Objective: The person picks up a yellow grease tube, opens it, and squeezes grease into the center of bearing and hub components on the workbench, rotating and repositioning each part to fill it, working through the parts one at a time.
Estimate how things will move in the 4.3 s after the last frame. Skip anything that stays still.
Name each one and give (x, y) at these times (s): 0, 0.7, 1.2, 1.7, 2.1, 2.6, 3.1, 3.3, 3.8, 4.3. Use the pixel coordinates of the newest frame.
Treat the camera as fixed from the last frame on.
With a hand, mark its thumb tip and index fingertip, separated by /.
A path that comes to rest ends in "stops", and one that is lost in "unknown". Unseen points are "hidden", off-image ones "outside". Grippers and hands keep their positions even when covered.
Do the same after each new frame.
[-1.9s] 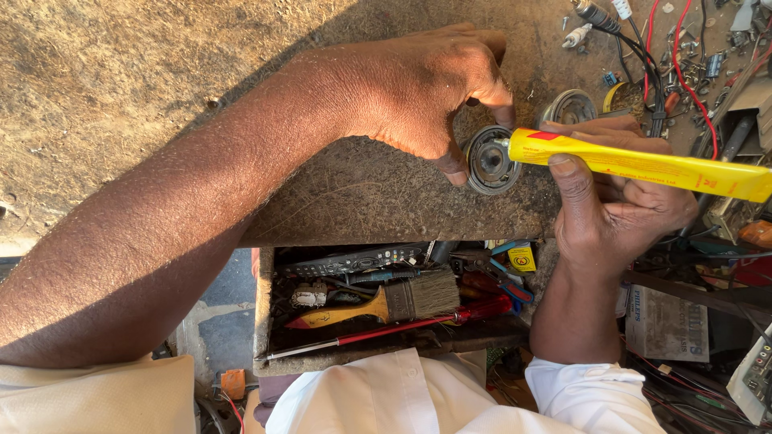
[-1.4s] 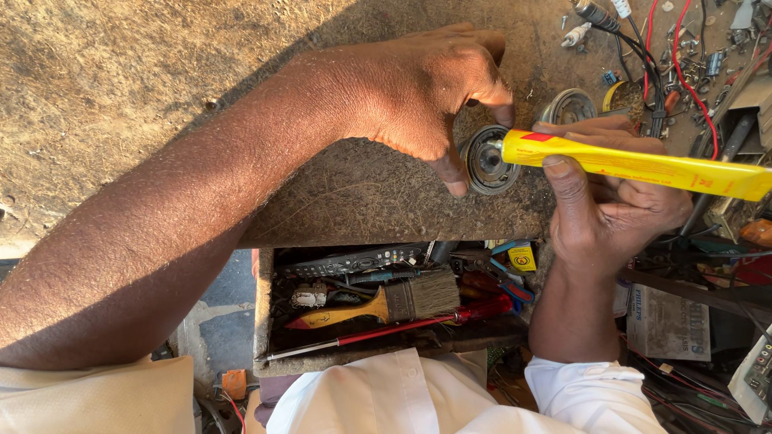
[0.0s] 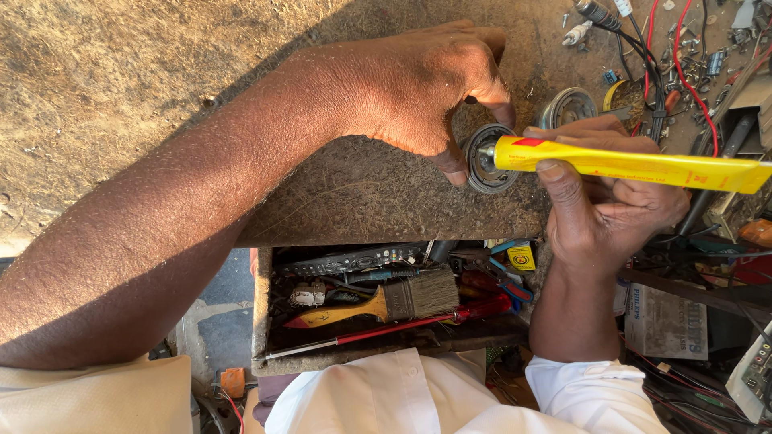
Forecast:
yellow grease tube: (630, 165) (632, 158) (631, 162) (629, 169) (680, 130) (664, 152) (649, 150) (647, 152) (645, 155) (644, 160)
left hand: (449, 188)/(507, 132) (453, 187)/(504, 127) (450, 189)/(505, 130) (448, 187)/(506, 129) (453, 192)/(505, 122) (452, 185)/(549, 73) (463, 177)/(550, 73) stops
right hand: (544, 153)/(571, 139) (545, 143)/(572, 128) (543, 144)/(570, 127) (546, 153)/(574, 138) (645, 139)/(647, 128) (605, 156)/(642, 143) (570, 146)/(597, 133) (563, 147)/(590, 134) (563, 147)/(588, 138) (563, 151)/(589, 141)

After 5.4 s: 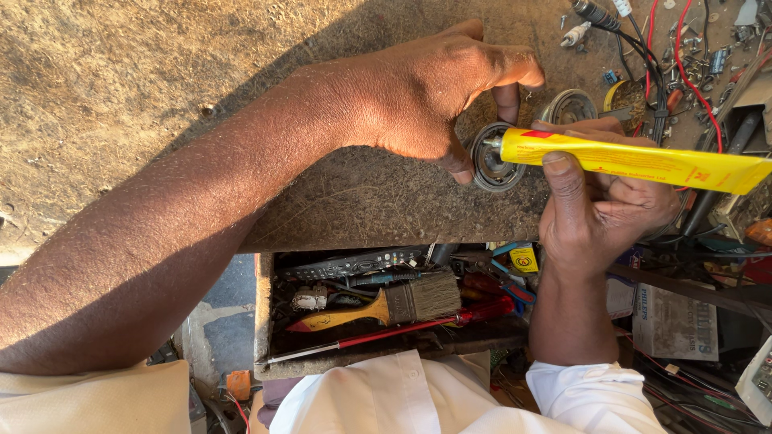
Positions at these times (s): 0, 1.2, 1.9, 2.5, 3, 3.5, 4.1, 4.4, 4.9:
right hand: (551, 151)/(577, 143) (551, 154)/(575, 145) (554, 160)/(578, 149) (575, 158)/(606, 143) (560, 153)/(586, 144) (553, 151)/(577, 141) (554, 152)/(576, 143) (556, 153)/(580, 146) (555, 150)/(577, 140)

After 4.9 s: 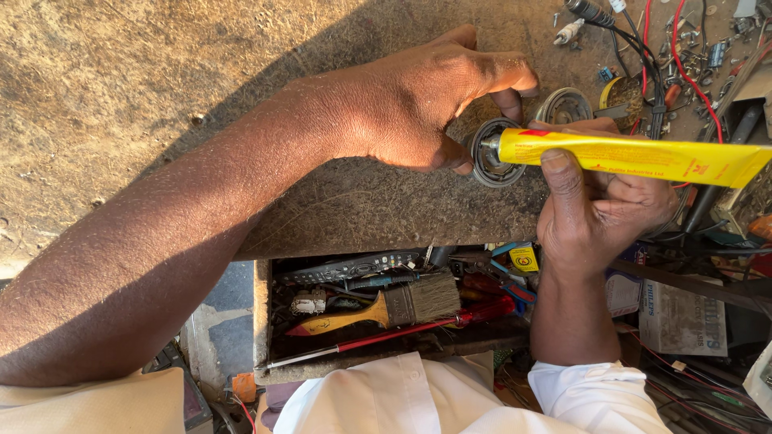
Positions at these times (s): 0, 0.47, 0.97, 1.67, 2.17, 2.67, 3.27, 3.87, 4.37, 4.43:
yellow grease tube: (630, 156) (633, 159) (631, 167) (629, 167) (646, 149) (646, 161) (639, 152) stops
left hand: (456, 169)/(531, 81) (457, 168)/(535, 80) (460, 171)/(536, 84) (456, 170)/(532, 85) (459, 190)/(538, 82) (463, 182)/(538, 86) (466, 180)/(543, 85) (468, 178)/(540, 89) stops
right hand: (551, 149)/(573, 139) (551, 152)/(580, 146) (551, 158)/(577, 147) (550, 159)/(572, 148) (593, 153)/(632, 143) (573, 157)/(594, 145) (563, 148)/(585, 135) (560, 145)/(581, 136) (562, 146)/(580, 134) (560, 151)/(574, 137)

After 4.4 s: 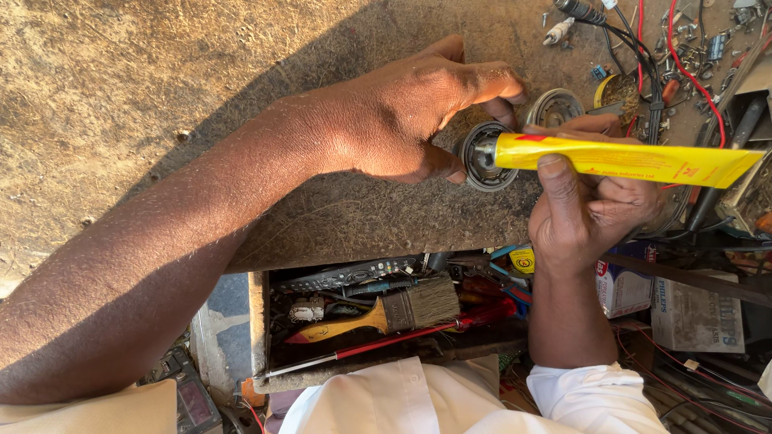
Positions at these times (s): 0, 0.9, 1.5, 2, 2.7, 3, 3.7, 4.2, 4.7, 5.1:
left hand: (456, 186)/(526, 97) (458, 190)/(527, 92) (456, 181)/(525, 98) (455, 181)/(525, 97) (457, 187)/(527, 98) (457, 187)/(528, 101) (456, 186)/(524, 105) (454, 183)/(523, 103) (452, 182)/(524, 107) (462, 202)/(531, 94)
right hand: (545, 155)/(560, 140) (546, 157)/(562, 145) (545, 153)/(561, 143) (547, 151)/(568, 140) (541, 161)/(554, 140) (534, 163)/(551, 142) (535, 165)/(553, 141) (543, 162)/(553, 142) (547, 168)/(553, 149) (562, 160)/(581, 152)

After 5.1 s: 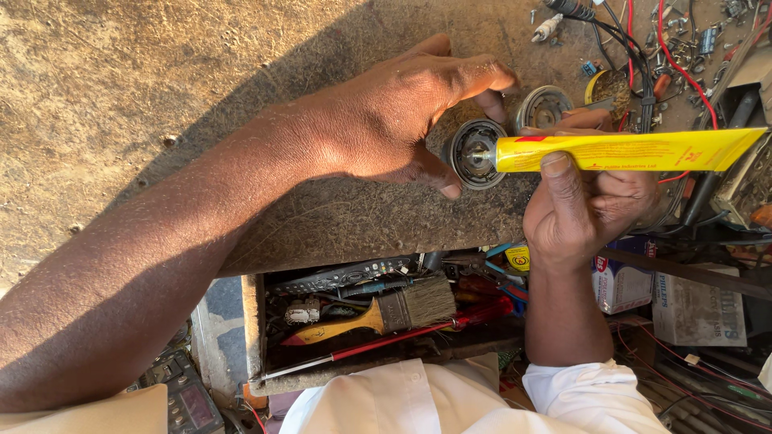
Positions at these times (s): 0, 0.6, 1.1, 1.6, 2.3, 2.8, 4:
yellow grease tube: (626, 152) (621, 146) (615, 143) (613, 150) (617, 146) (620, 147) (648, 144)
left hand: (451, 199)/(517, 86) (454, 190)/(519, 79) (450, 171)/(513, 83) (450, 171)/(515, 86) (450, 172)/(510, 86) (450, 173)/(512, 91) (452, 185)/(515, 87)
right hand: (551, 153)/(571, 144) (550, 144)/(575, 127) (540, 143)/(564, 131) (532, 147)/(547, 135) (543, 143)/(559, 132) (554, 146)/(581, 129) (585, 142)/(600, 127)

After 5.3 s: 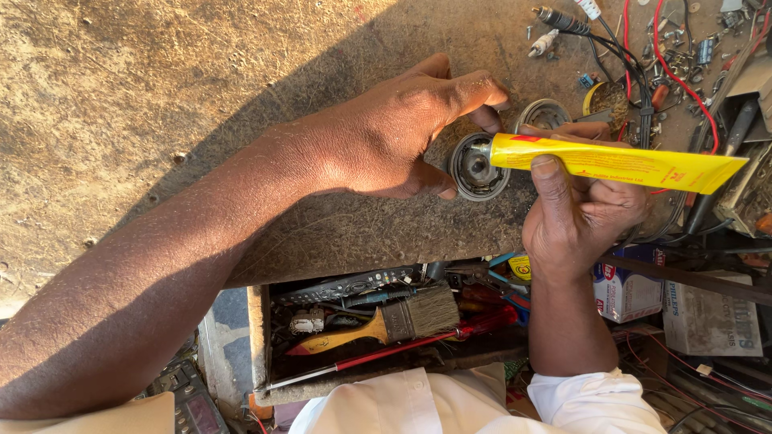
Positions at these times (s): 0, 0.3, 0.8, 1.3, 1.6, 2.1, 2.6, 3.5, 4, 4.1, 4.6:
yellow grease tube: (613, 163) (640, 163) (669, 158) (661, 183) (660, 188) (645, 184) (632, 180) (622, 184) stops
round metal bearing hub: (479, 166) (480, 168) (475, 173) (478, 151) (481, 140) (478, 136) stops
left hand: (448, 200)/(502, 102) (452, 200)/(512, 102) (446, 209)/(512, 102) (449, 192)/(516, 90) (451, 181)/(521, 79) (452, 175)/(520, 76) stops
right hand: (539, 157)/(562, 138) (575, 158)/(595, 141) (633, 160)/(638, 148) (602, 171)/(624, 155) (595, 171)/(619, 160) (575, 159)/(599, 147) (563, 152)/(589, 142) (553, 155)/(588, 150) stops

